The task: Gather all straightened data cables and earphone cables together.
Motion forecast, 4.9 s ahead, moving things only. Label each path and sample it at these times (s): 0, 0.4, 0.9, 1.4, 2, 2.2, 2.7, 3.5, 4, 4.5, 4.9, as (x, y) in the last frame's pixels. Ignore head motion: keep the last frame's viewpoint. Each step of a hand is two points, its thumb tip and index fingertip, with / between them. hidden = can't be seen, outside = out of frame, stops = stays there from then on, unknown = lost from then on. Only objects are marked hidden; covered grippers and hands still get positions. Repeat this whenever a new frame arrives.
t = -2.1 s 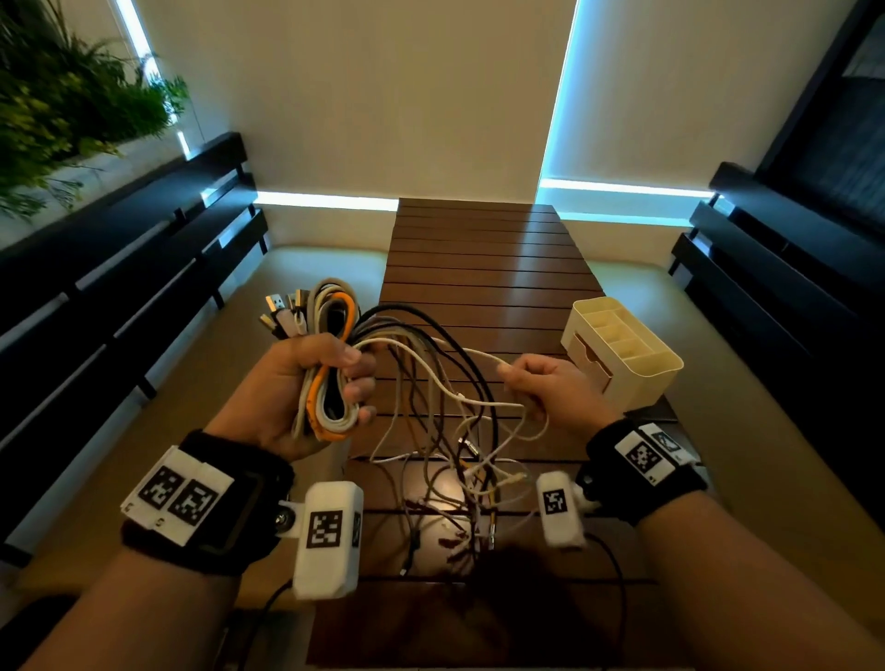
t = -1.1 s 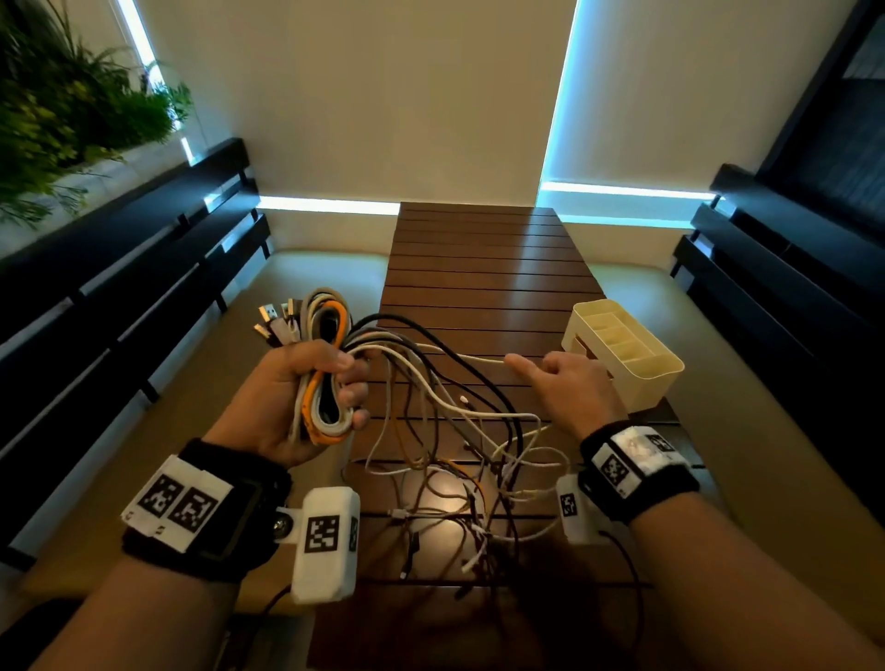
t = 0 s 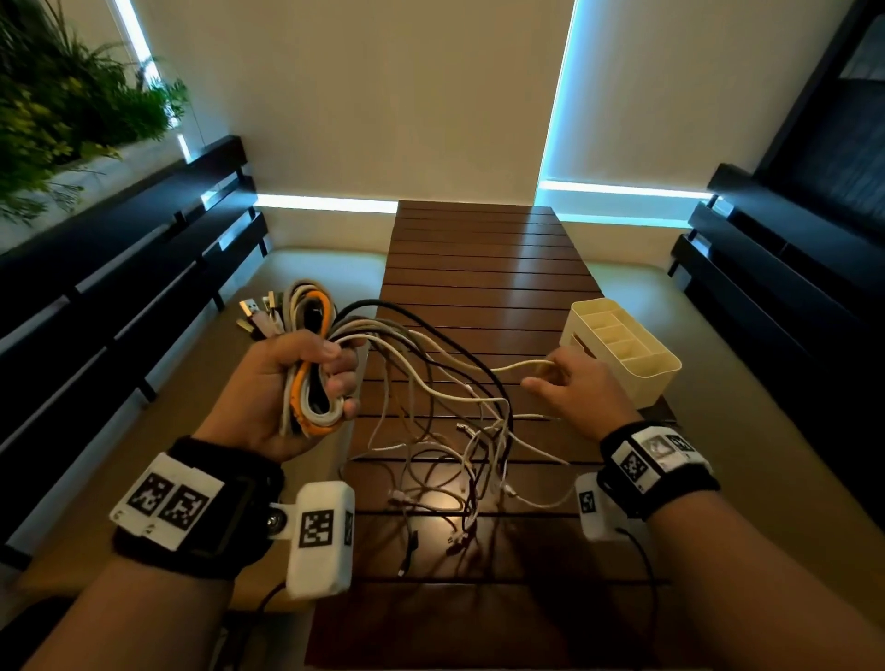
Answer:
bundle of white, black and orange cables: (315, 360) (312, 364) (298, 357) (371, 369) (409, 391) (385, 378) (375, 389) (319, 368) (296, 351) (324, 374) (315, 363)
left hand: (337, 359)/(325, 355) (342, 353)/(322, 359) (323, 350)/(312, 345) (395, 367)/(380, 372) (442, 400)/(453, 393) (418, 381)/(407, 385) (406, 398)/(416, 390) (352, 374)/(331, 373) (321, 354)/(307, 368) (355, 386)/(338, 378) (346, 370)/(326, 374)
right hand: (525, 378)/(542, 380) (568, 348)/(559, 370) (525, 361)/(569, 394) (497, 386)/(511, 327) (436, 407)/(433, 373) (448, 404)/(455, 401) (463, 334)/(465, 341) (411, 409)/(410, 401) (460, 362)/(466, 359) (481, 421)/(519, 424) (463, 413)/(480, 415)

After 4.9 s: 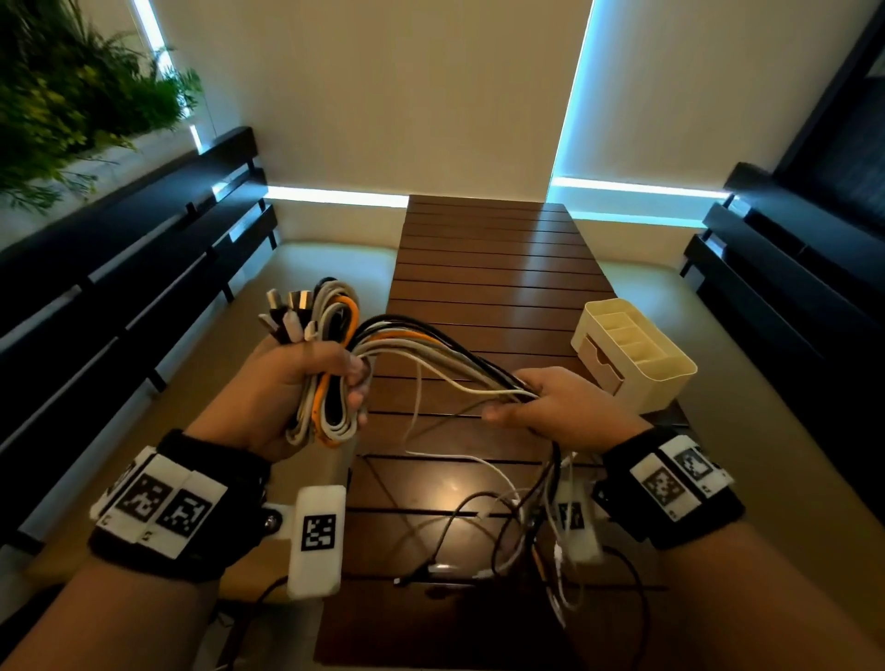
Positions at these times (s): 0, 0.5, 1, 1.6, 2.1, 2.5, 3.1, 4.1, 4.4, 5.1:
bundle of white, black and orange cables: (332, 361) (309, 364) (264, 389) (267, 468) (257, 475) (202, 494) (238, 453) (459, 362) (451, 345) (551, 322)
left hand: (365, 370)/(344, 373) (336, 367)/(322, 380) (297, 402)/(281, 398) (276, 465)/(266, 463) (265, 466)/(257, 464) (221, 491)/(211, 491) (259, 448)/(243, 447) (502, 375)/(492, 367) (488, 347)/(476, 354) (558, 335)/(585, 317)
right hand: (479, 415)/(496, 417) (477, 372)/(476, 373) (450, 373)/(452, 393) (383, 445)/(382, 451) (364, 468)/(372, 466) (383, 454)/(385, 459) (379, 429)/(378, 444) (480, 360)/(486, 350) (520, 337)/(521, 342) (611, 292)/(554, 313)

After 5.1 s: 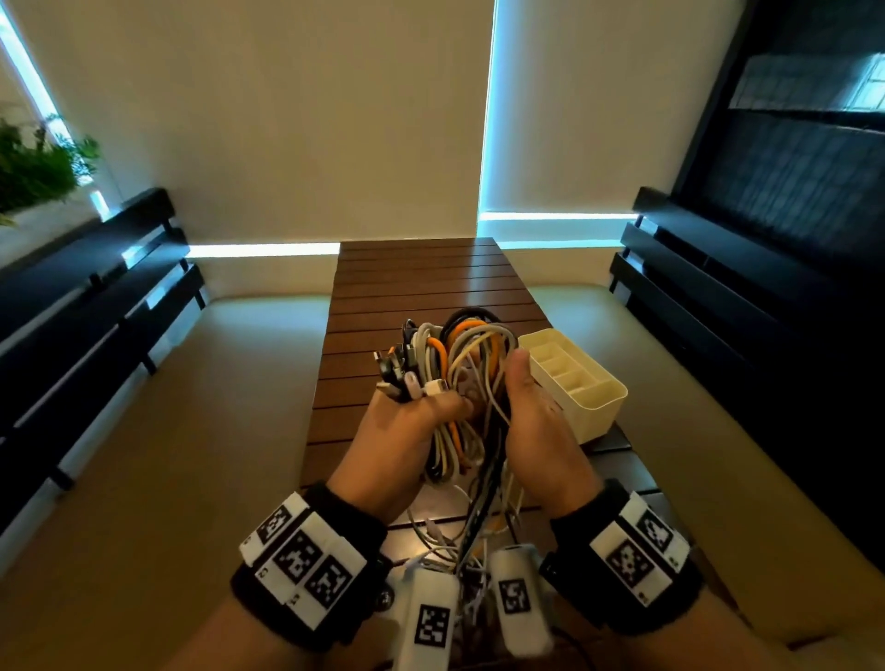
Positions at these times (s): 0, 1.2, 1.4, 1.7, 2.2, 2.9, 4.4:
bundle of white, black and orange cables: (456, 390) (452, 388) (427, 376) (392, 364) (407, 371) (351, 321) (329, 333)
left hand: (466, 402)/(489, 382) (479, 397)/(484, 377) (461, 377)/(464, 372) (431, 364)/(424, 366) (443, 368)/(441, 375) (385, 324)/(377, 331) (353, 328)/(350, 331)
right hand: (512, 351)/(458, 380) (498, 396)/(528, 330) (415, 474)/(429, 442) (458, 483)/(475, 447) (450, 548)/(460, 368) (475, 473)/(491, 465) (504, 476)/(504, 419)

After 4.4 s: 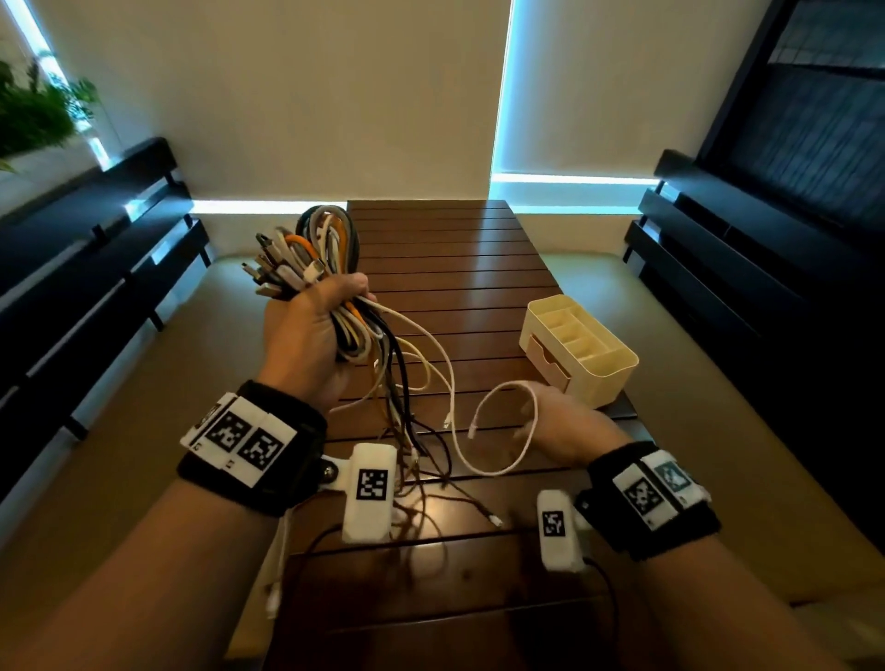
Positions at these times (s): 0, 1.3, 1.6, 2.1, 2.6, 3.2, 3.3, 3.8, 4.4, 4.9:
bundle of white, black and orange cables: (336, 286) (349, 328) (333, 301) (336, 331) (267, 340) (198, 340) (195, 341) (227, 374) (151, 324) (303, 300)
left hand: (362, 280)/(358, 283) (372, 316)/(378, 322) (354, 278)/(353, 291) (354, 313)/(349, 319) (289, 329)/(288, 339) (214, 327)/(206, 326) (209, 328)/(202, 325) (208, 358)/(205, 366) (159, 302)/(159, 307) (321, 290)/(319, 295)
right hand: (510, 437)/(512, 381) (412, 348)/(445, 285) (429, 311)/(482, 252) (463, 322)/(533, 256) (394, 368)/(439, 317) (332, 496)/(322, 469) (302, 525)/(288, 472) (312, 495)/(299, 481) (298, 486)/(283, 478) (439, 461)/(430, 409)

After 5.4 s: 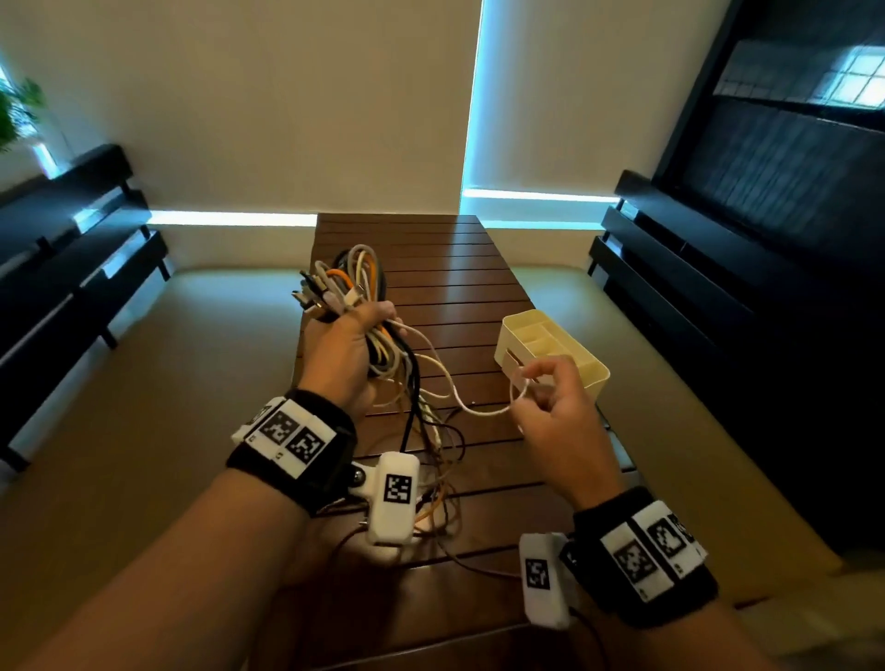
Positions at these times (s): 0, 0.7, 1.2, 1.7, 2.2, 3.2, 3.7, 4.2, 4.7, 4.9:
bundle of white, black and orange cables: (366, 314) (393, 285) (450, 327) (434, 381) (392, 391) (385, 338) (379, 329) (366, 312) (346, 297) (351, 299)
left hand: (388, 308)/(386, 313) (417, 284)/(405, 268) (480, 326)/(482, 324) (470, 378)/(476, 383) (428, 381)/(426, 380) (409, 327)/(413, 335) (404, 317)/(402, 322) (389, 301)/(388, 306) (365, 285)/(363, 289) (374, 287)/(369, 290)
right hand: (514, 406)/(515, 378) (510, 426)/(515, 351) (504, 356)/(440, 395) (500, 352)/(487, 348) (525, 339)/(558, 300) (480, 386)/(466, 398) (479, 415)/(487, 415) (457, 397)/(472, 429) (486, 366)/(481, 383) (479, 368)/(479, 392)

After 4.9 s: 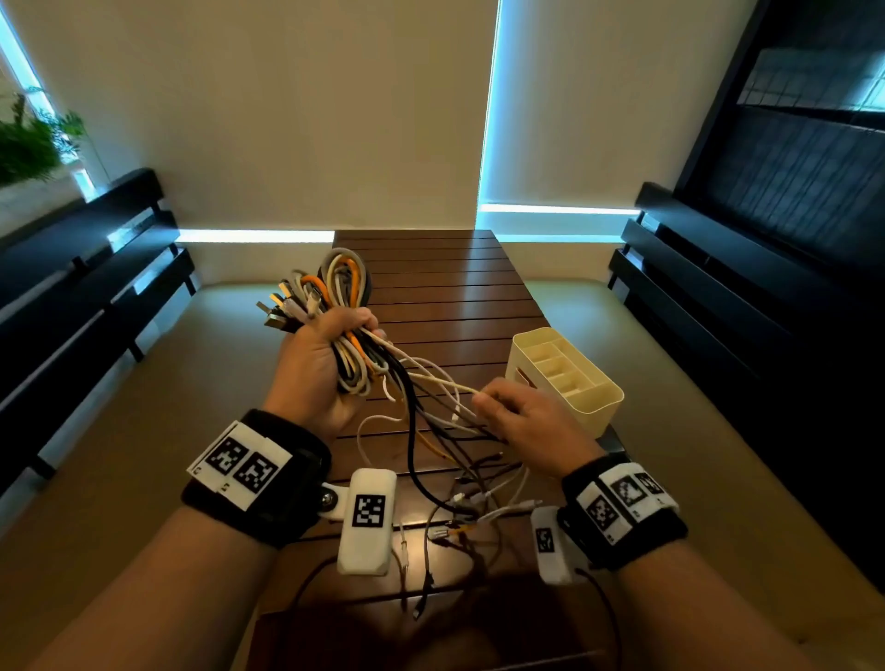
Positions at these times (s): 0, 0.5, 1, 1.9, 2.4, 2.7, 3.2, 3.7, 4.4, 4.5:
bundle of white, black and orange cables: (346, 324) (328, 312) (294, 305) (347, 344) (376, 429) (410, 439) (424, 455) (410, 450) (387, 475) (383, 474)
left hand: (367, 312)/(362, 316) (350, 302)/(348, 307) (309, 291)/(307, 295) (375, 337)/(376, 346) (399, 420)/(401, 424) (433, 437)/(443, 426) (457, 459)/(459, 452) (439, 459)/(439, 449) (424, 474)/(434, 454) (419, 496)/(434, 464)
right hand: (477, 393)/(477, 417) (489, 415)/(504, 413) (470, 454)/(481, 456) (431, 396)/(404, 401) (429, 425)/(460, 356) (435, 415)/(466, 341) (458, 380)/(467, 335) (413, 401)/(445, 345) (389, 411)/(363, 396) (400, 398)/(374, 388)

